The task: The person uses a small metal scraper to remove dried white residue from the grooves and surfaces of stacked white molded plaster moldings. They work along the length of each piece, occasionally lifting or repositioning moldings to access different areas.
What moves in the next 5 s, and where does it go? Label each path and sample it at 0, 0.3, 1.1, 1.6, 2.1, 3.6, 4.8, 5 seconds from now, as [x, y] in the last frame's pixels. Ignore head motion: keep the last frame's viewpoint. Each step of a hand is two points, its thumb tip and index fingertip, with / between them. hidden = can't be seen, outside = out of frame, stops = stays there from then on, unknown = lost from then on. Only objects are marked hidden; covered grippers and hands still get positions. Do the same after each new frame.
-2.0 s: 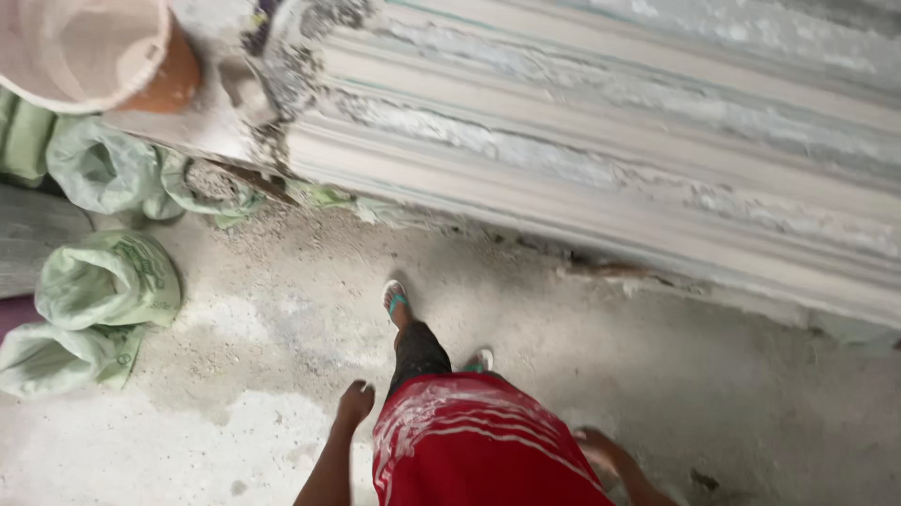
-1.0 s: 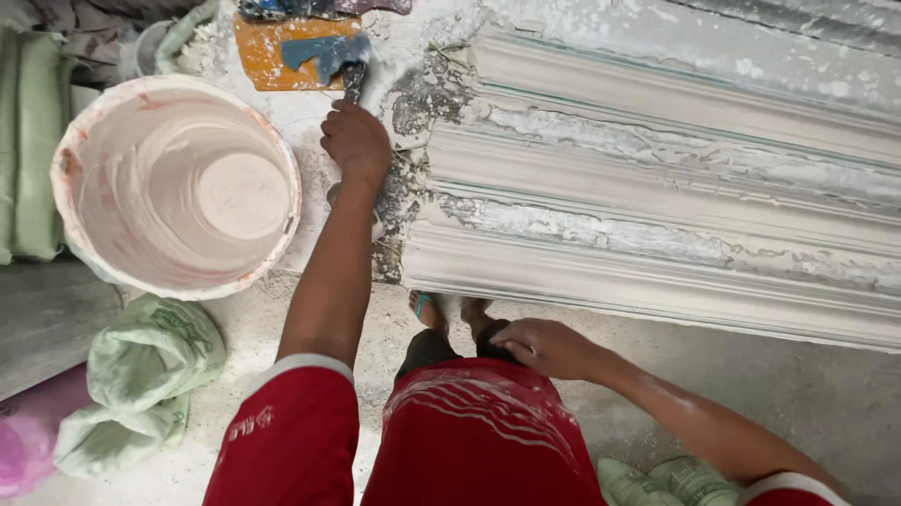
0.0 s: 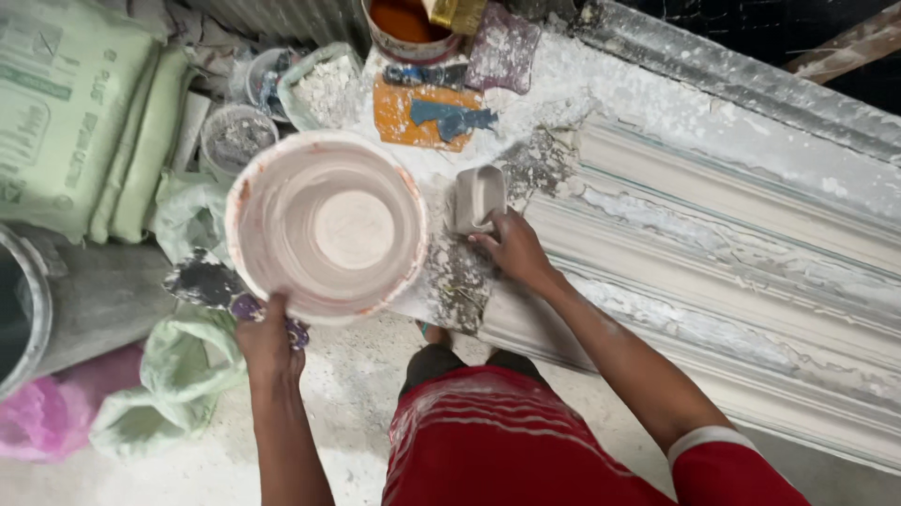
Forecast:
metal scraper with purple handle: [232, 298] [240, 258] [345, 327] [454, 353] [459, 343] [480, 318] [459, 319] [458, 338]
plaster-coated orange bucket: [327, 225] [343, 197] [349, 189] stops
small rectangular plastic scoop: [479, 200] [431, 134] [433, 123] stops
left hand: [288, 290]/[275, 304] [294, 264]/[275, 274] [364, 340]/[362, 351] [457, 384]/[450, 358] [449, 374]/[454, 347] [470, 353]/[474, 334] [471, 324]/[473, 306] [483, 343]/[477, 317]
right hand: [471, 238]/[486, 224] [431, 174]/[433, 162] [542, 314]/[540, 297] [467, 299]/[475, 296] [487, 292]/[481, 311] [498, 303]/[507, 300] [514, 309]/[530, 319] [513, 313]/[529, 324]

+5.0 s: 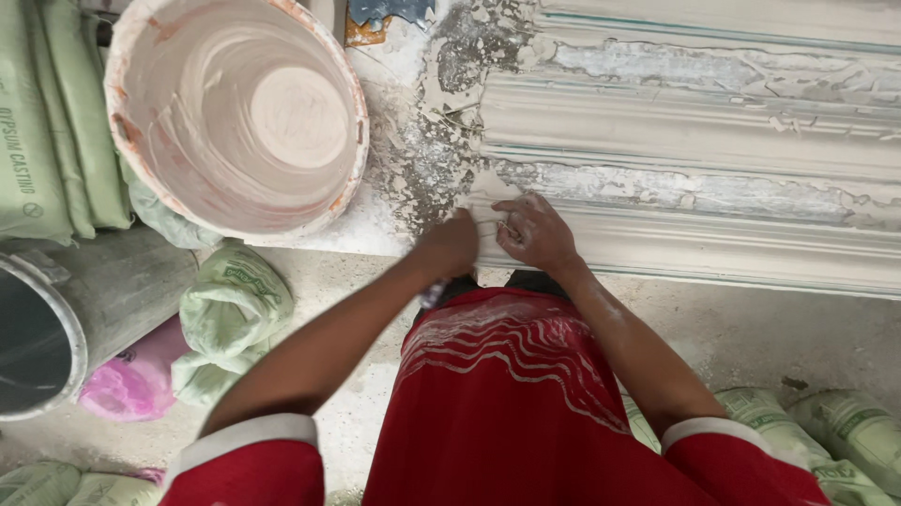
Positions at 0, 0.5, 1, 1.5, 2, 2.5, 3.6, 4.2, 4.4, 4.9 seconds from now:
metal scraper with purple handle: [443, 267] [473, 250] [516, 225] [620, 239] [525, 219] [504, 218] [547, 222] outside outside outside
left hand: [472, 266]/[464, 237] [454, 243]/[457, 225] [518, 224]/[512, 223] [593, 262]/[598, 236] [495, 236]/[497, 218] [478, 230]/[480, 215] [531, 220]/[560, 204] outside outside outside
right hand: [499, 226]/[518, 235] [500, 229]/[516, 236] [593, 263]/[589, 272] [652, 264]/[626, 235] [561, 230]/[532, 210] [534, 232]/[509, 211] [845, 278]/outside [832, 309]/[872, 290] outside outside

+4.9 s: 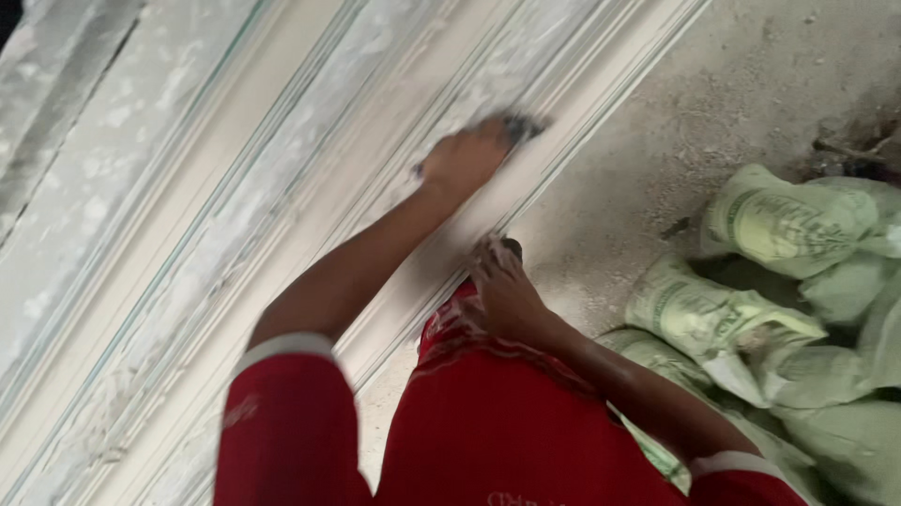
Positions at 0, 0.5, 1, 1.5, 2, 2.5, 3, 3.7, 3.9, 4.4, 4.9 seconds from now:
metal scraper with purple handle: [504, 134] [612, 12] outside outside outside outside outside outside outside outside outside
left hand: [490, 149]/[494, 140] [593, 23]/[600, 8] outside outside outside outside outside outside outside outside outside
right hand: [455, 309]/[464, 256] [763, 22]/[770, 3] outside outside outside outside outside outside outside outside outside

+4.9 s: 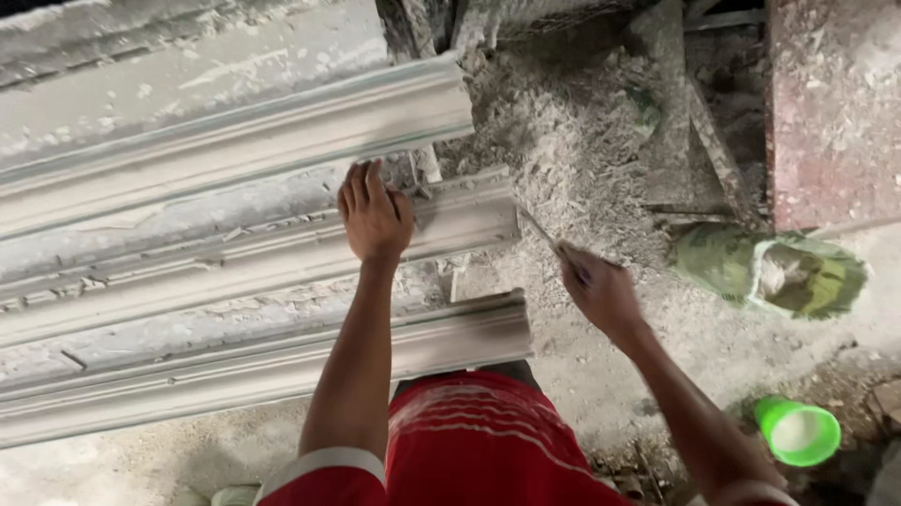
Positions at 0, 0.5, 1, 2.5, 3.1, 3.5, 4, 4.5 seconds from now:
metal scraper with purple handle: [550, 242] [575, 212] [536, 174] [485, 101] [512, 129] [654, 228] [555, 342] [564, 319]
left hand: [391, 192]/[380, 161] [391, 197]/[374, 166] [388, 192]/[370, 158] [376, 78]/[361, 34] [389, 91]/[367, 48] [399, 197]/[375, 162] [401, 441]/[391, 417] [346, 474]/[337, 447]
right hand: [561, 264]/[557, 248] [583, 237]/[585, 230] [540, 198]/[545, 186] [496, 130]/[491, 117] [498, 154]/[496, 124] [595, 283]/[578, 286] [566, 371]/[565, 376] [561, 347]/[567, 339]

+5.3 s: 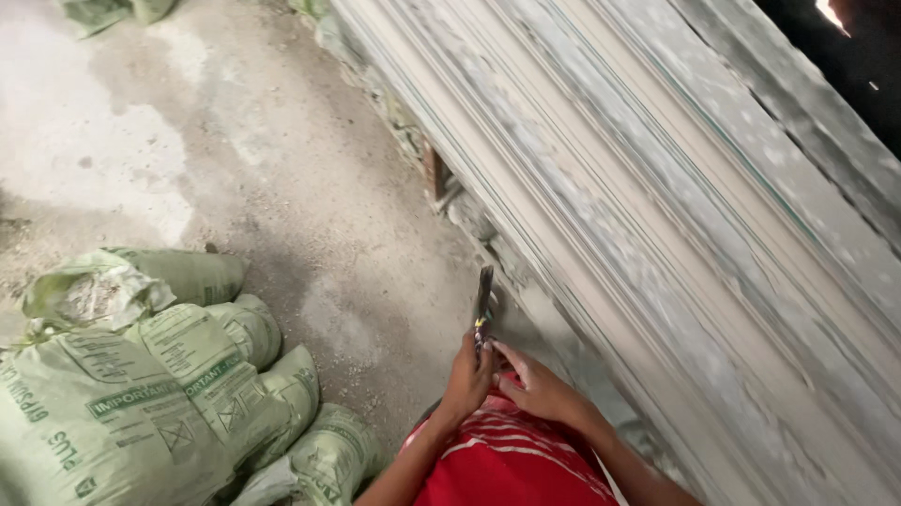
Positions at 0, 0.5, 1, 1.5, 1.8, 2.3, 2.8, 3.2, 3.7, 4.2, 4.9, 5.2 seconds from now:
metal scraper with purple handle: [481, 312] [388, 137] outside outside outside outside outside outside outside outside outside outside
left hand: [487, 344]/[488, 334] [395, 161]/[388, 148] [347, 31]/outside outside outside outside outside outside outside outside outside outside
right hand: [494, 376]/[493, 341] [442, 133]/[452, 147] outside outside outside outside outside outside outside outside outside outside

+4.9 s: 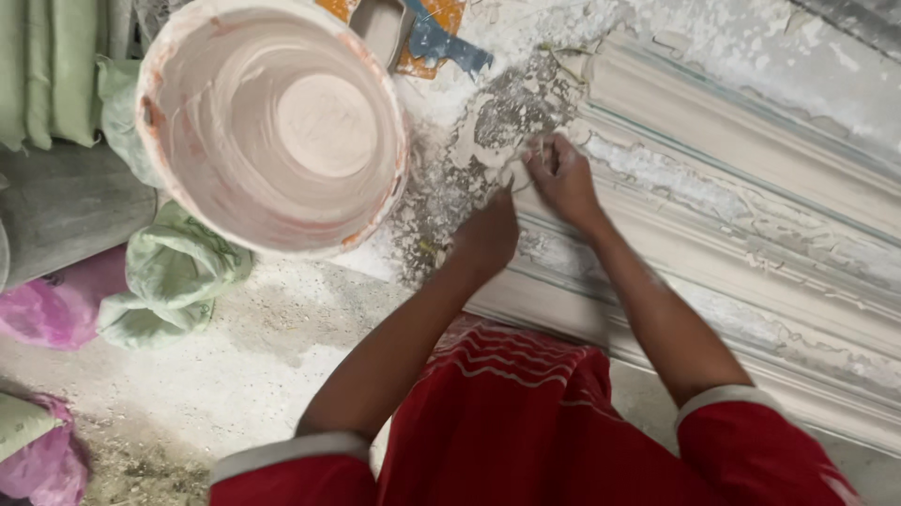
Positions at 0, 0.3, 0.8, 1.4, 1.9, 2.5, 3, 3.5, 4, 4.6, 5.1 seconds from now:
metal scraper with purple handle: [504, 190] [495, 190] [505, 188] [492, 179] [505, 163] [492, 159] [515, 159] [520, 158] [488, 124] [509, 146] [558, 119]
left hand: [499, 226]/[497, 209] [472, 226]/[481, 199] [480, 233]/[489, 197] [492, 190]/[474, 174] [518, 171]/[507, 168] [502, 170]/[493, 176] [516, 174]/[511, 171] [515, 178]/[515, 164] [489, 152]/[489, 137] [513, 156]/[508, 148] [557, 136]/[552, 121]
right hand: [525, 158]/[535, 150] [525, 170]/[537, 165] [551, 170]/[548, 184] [523, 176]/[539, 182] [521, 163]/[521, 161] [530, 159]/[527, 145] [533, 168]/[527, 167] [541, 155]/[535, 162] [549, 163]/[542, 174] [530, 200]/[538, 197] [607, 185]/[604, 200]

